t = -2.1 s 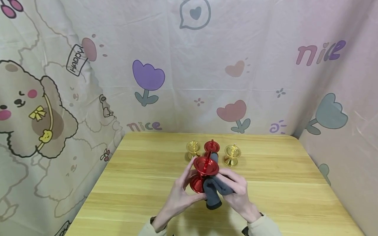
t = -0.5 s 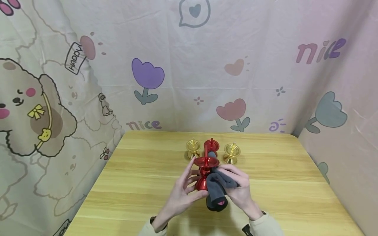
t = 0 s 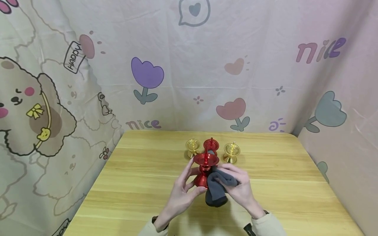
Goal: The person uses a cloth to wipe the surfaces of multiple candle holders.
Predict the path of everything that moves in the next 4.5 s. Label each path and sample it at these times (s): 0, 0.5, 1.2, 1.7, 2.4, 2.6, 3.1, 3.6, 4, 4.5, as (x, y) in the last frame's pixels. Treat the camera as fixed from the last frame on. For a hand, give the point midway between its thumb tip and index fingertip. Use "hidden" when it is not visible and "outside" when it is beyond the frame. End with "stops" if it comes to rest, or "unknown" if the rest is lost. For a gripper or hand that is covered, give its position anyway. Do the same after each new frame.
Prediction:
left hand: (196, 173) (195, 172) (194, 170) (201, 174) (203, 175) (206, 176) (205, 174) (203, 174) (204, 174) (206, 177)

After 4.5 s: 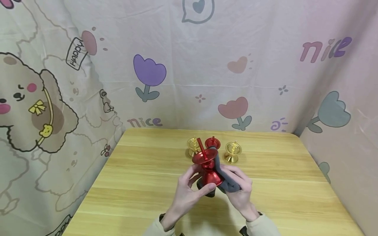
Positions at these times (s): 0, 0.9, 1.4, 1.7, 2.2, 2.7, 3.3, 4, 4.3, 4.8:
red candle holder: (207, 165) (207, 165) (207, 163) (210, 161) (205, 166) (207, 164) (202, 162) (183, 154) (178, 153) (175, 150)
dark gray cloth: (223, 178) (223, 178) (223, 178) (224, 178) (221, 179) (222, 180) (218, 181) (224, 179) (228, 179) (235, 178)
left hand: (208, 176) (208, 175) (209, 173) (205, 171) (210, 174) (206, 174) (201, 170) (183, 161) (177, 159) (173, 156)
right hand: (216, 174) (215, 175) (217, 174) (217, 172) (214, 175) (214, 174) (214, 176) (225, 174) (229, 173) (236, 171)

